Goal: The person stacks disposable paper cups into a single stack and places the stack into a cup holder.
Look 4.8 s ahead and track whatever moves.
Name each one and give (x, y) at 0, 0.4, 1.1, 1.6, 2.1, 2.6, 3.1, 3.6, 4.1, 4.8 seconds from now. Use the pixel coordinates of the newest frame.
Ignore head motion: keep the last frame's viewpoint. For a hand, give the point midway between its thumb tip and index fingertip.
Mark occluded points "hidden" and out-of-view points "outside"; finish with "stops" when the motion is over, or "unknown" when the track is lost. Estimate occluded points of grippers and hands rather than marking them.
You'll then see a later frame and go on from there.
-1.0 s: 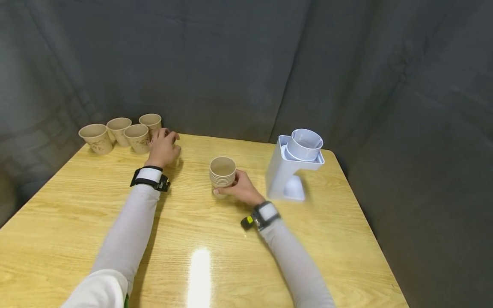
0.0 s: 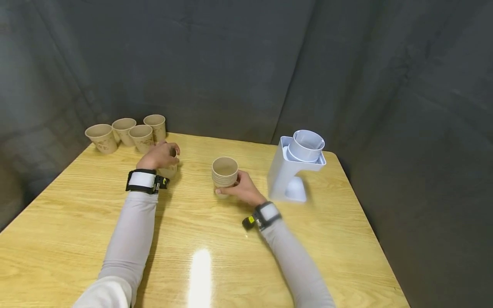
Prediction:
brown paper cup: (170, 164) (175, 166) (192, 156) (200, 148) (213, 151) (217, 154) (222, 159) (225, 162) (226, 165) (230, 169)
left hand: (178, 158) (182, 157) (196, 144) (202, 134) (213, 137) (217, 142) (224, 148) (230, 151) (237, 156) (243, 163)

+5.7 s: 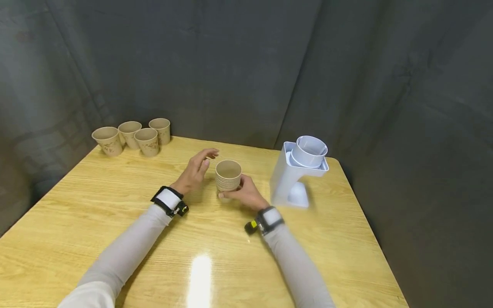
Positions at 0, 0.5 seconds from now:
left hand: (216, 154) (177, 136)

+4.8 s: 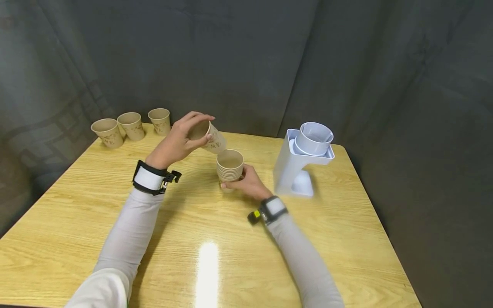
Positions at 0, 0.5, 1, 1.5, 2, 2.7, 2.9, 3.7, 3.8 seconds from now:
brown paper cup: (210, 138) (216, 140) (217, 142) (222, 148) (228, 154) (234, 164) (233, 164) (229, 160) (229, 160)
left hand: (214, 127) (221, 131) (223, 134) (229, 141) (236, 148) (246, 161) (246, 162) (199, 151) (183, 148)

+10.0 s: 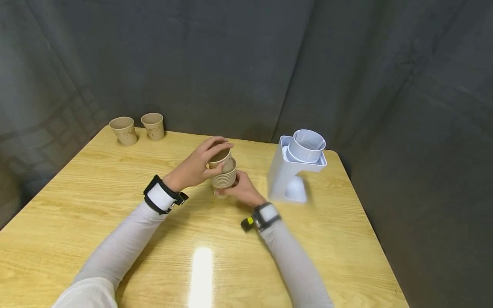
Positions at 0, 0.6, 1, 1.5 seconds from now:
left hand: (230, 154) (237, 162) (232, 160) (190, 146)

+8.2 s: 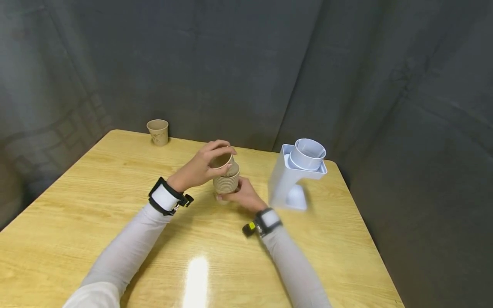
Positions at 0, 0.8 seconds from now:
brown paper cup: (223, 163) (232, 173)
left hand: (236, 160) (245, 171)

